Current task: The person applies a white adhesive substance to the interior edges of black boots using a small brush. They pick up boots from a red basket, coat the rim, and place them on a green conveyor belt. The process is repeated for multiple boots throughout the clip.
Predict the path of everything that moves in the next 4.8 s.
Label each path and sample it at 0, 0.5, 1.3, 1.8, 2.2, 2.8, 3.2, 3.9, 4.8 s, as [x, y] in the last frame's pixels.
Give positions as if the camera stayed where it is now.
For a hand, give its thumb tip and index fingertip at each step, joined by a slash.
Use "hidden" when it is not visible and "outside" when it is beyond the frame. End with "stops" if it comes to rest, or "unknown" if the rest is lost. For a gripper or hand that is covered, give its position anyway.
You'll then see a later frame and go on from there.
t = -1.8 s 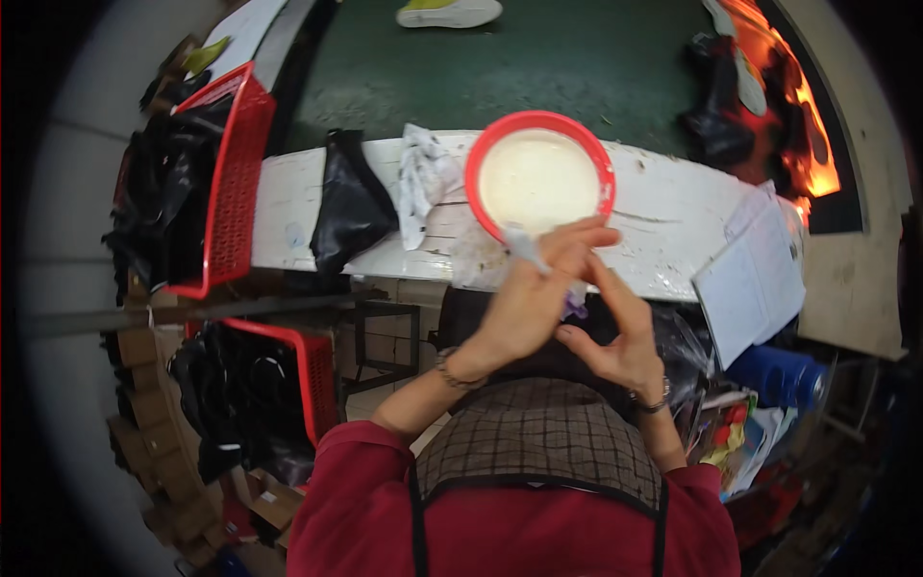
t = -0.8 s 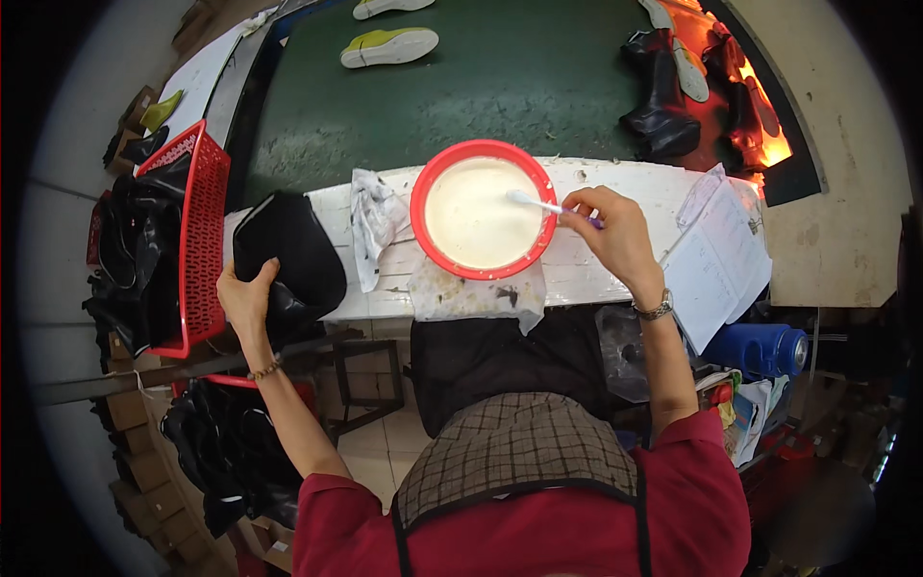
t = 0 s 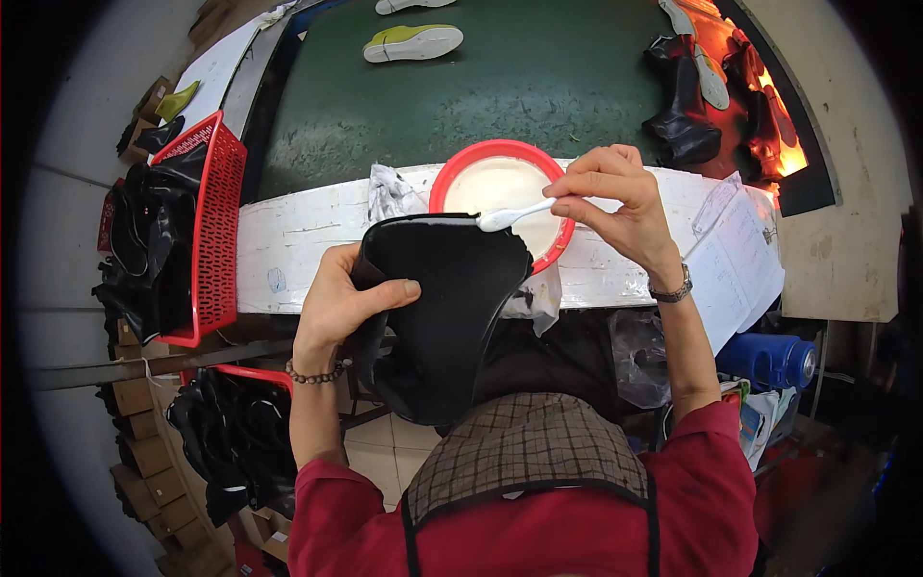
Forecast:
white and purple toothbrush: [531, 209] [535, 211] [533, 184] [560, 213] [576, 218] [551, 158] [547, 203] [563, 207] [543, 260]
black leather boot upper: [437, 310] [420, 299] [362, 255] [351, 238] [340, 226] [460, 261] [439, 258] [433, 226] [369, 177]
left hand: [410, 285]/[406, 270] [395, 278]/[389, 265] [344, 247]/[335, 228] [368, 299]/[314, 235] [341, 298]/[301, 242] [423, 337]/[386, 275] [419, 337]/[362, 275] [398, 303]/[366, 231] [419, 253]/[332, 246]
right hand: [561, 211]/[559, 192] [558, 215]/[558, 206] [567, 195]/[564, 184] [586, 217]/[588, 209] [595, 224]/[595, 215] [573, 175]/[573, 159] [569, 209]/[568, 194] [588, 220]/[586, 209] [565, 266]/[569, 242]

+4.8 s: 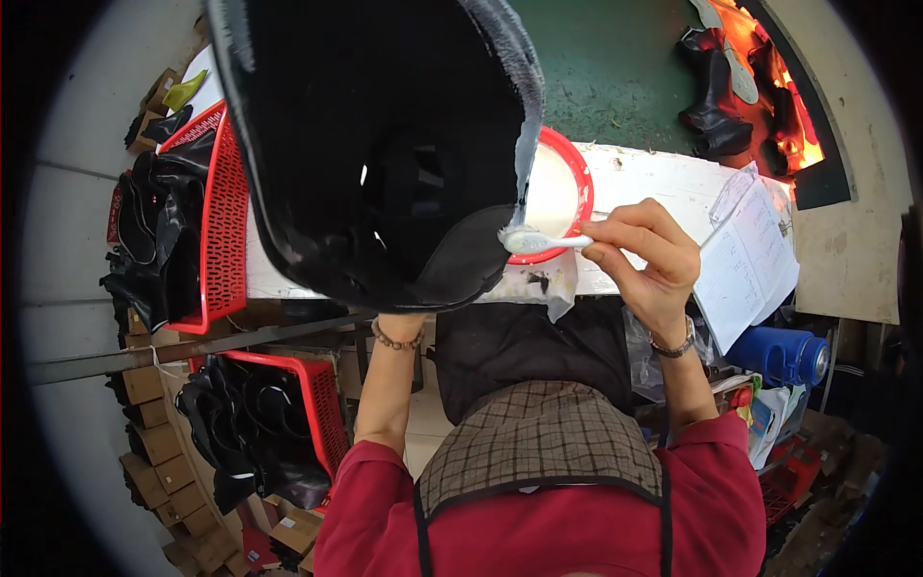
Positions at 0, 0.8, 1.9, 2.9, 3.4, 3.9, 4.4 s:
white and purple toothbrush: [564, 242] [579, 191] [529, 188] [588, 189] [550, 209] stops
black leather boot upper: [382, 151] [426, 119] [474, 280] [302, 190] [293, 213] [328, 198] [304, 205]
left hand: [433, 234]/[343, 228] [395, 201]/[330, 143] [393, 288]/[406, 240] [312, 237]/[303, 194] [324, 240]/[309, 202] [337, 252]/[320, 228] [322, 189]/[313, 165]
right hand: [585, 250]/[589, 224] [598, 204]/[599, 196] [563, 182]/[561, 169] [616, 182]/[606, 186] [598, 155]/[596, 131] [336, 261]/[314, 243] [340, 185]/[332, 165]

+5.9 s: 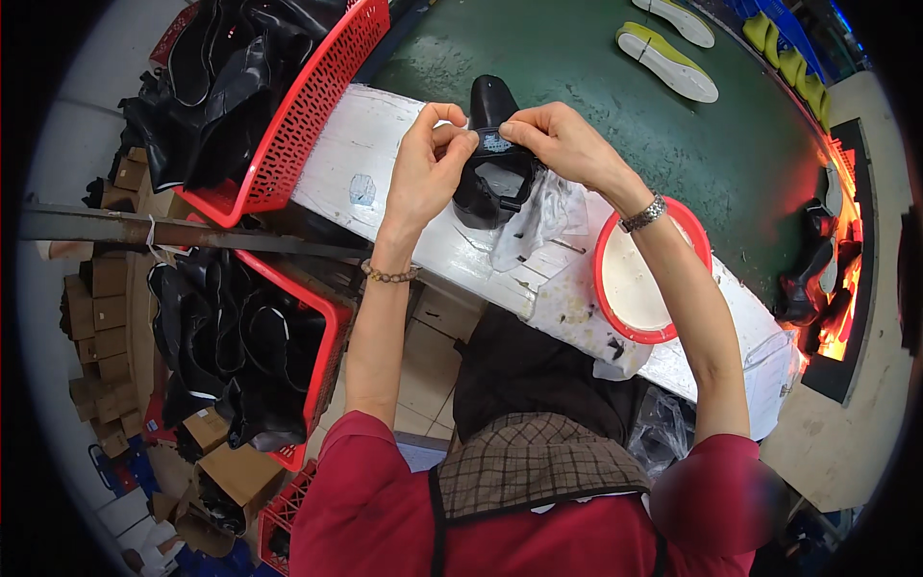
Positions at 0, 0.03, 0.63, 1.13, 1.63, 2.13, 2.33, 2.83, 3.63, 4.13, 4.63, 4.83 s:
white and purple toothbrush: hidden hidden hidden [682, 307] [682, 322] [686, 307] [692, 301] [694, 286] stops
black leather boot upper: [493, 156] [493, 155] [477, 123] [559, 38] [613, 4] [623, 20] stops
black leather boot upper: hidden hidden hidden hidden hidden hidden hidden hidden [245, 19] [413, 157] [416, 164] [416, 164]
left hand: [474, 135]/[465, 128] [473, 135]/[464, 129] [382, 110]/[365, 121] [440, 62]/[455, 55] [554, 3]/[556, 19] [547, 2]/outside outside [372, 77]/[387, 103] [163, 79]/[163, 48] [424, 184]/[409, 186] [455, 209]/[457, 216] [451, 204]/[458, 219]
right hand: [503, 128]/[517, 152] [501, 128]/[517, 152] [652, 141]/[645, 123] [716, 312]/[703, 306] [719, 322]/[701, 325] [717, 313]/[701, 316] [721, 310]/[705, 310] [719, 302]/[707, 300] [717, 300]/[708, 296] [721, 300]/[707, 298] [712, 305]/[707, 297] [711, 305]/[707, 297]

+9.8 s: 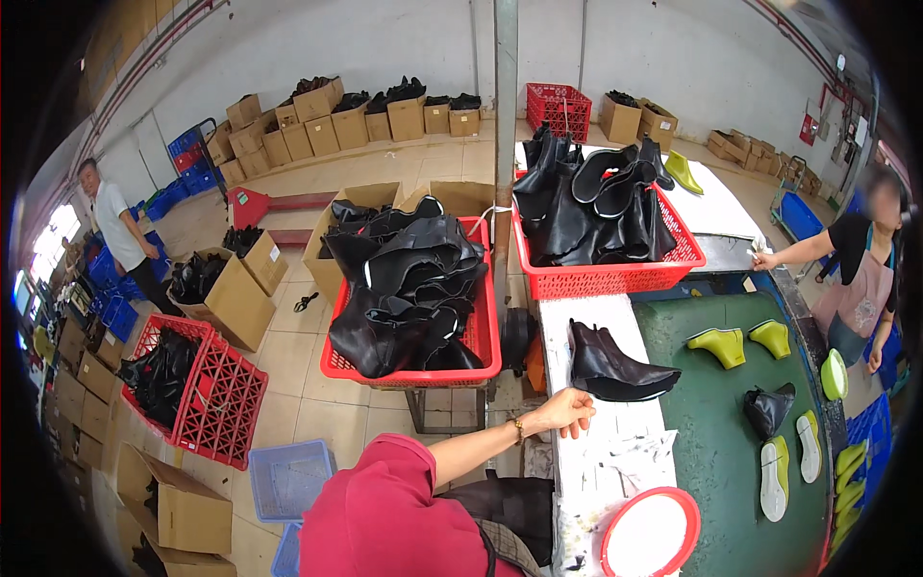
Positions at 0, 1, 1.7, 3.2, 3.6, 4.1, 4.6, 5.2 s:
white and purple toothbrush: hidden outside [623, 576] outside [645, 573] [659, 561] [659, 562] [652, 573]
black leather boot upper: [616, 366] [616, 366] [616, 366] [620, 365] [624, 454] [590, 522] [617, 502] [636, 405]
left hand: [594, 411]/[587, 416] [578, 409]/[576, 411] [607, 410]/[610, 407] [624, 378]/[653, 344] [633, 458]/[636, 446] [604, 523]/[616, 520] [640, 501]/[651, 494] [657, 402]/[665, 363]
right hand: outside outside outside outside outside outside/[670, 574] [656, 575]/[667, 571] outside

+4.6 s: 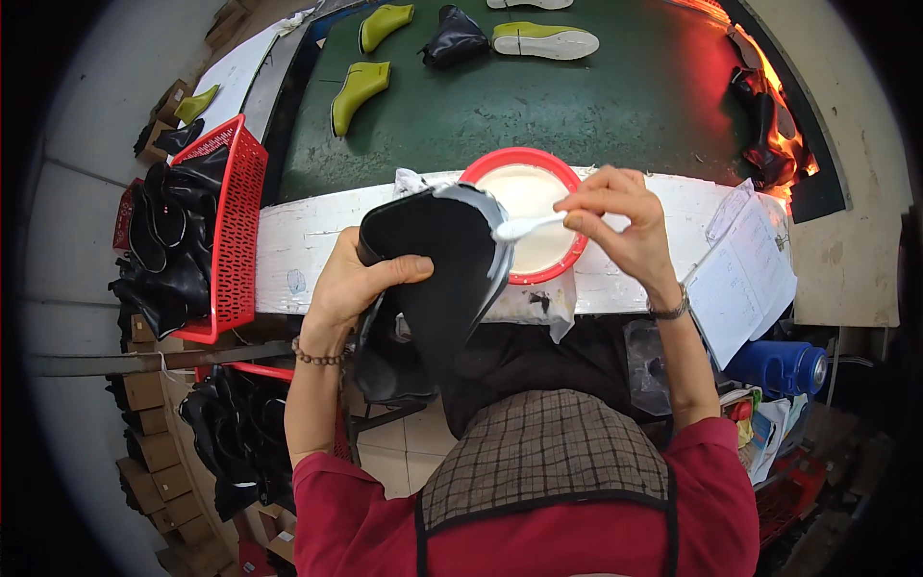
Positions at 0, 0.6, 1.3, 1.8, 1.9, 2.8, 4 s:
white and purple toothbrush: [545, 221] [574, 213] [578, 210] [556, 204] [560, 205] [583, 218] [571, 187]
black leather boot upper: [430, 288] [347, 230] [348, 217] [367, 213] [371, 212] [422, 203] [449, 178]
left hand: [430, 261]/[432, 238] [343, 207]/[310, 189] [350, 274]/[318, 223] [414, 198]/[361, 150] [422, 193]/[369, 144] [430, 278]/[364, 210] [472, 279]/[381, 223]
right hand: [567, 225]/[565, 210] [591, 213]/[595, 211] [589, 218]/[596, 212] [575, 210]/[576, 216] [575, 211]/[576, 214] [597, 220]/[606, 214] [596, 203]/[598, 182]

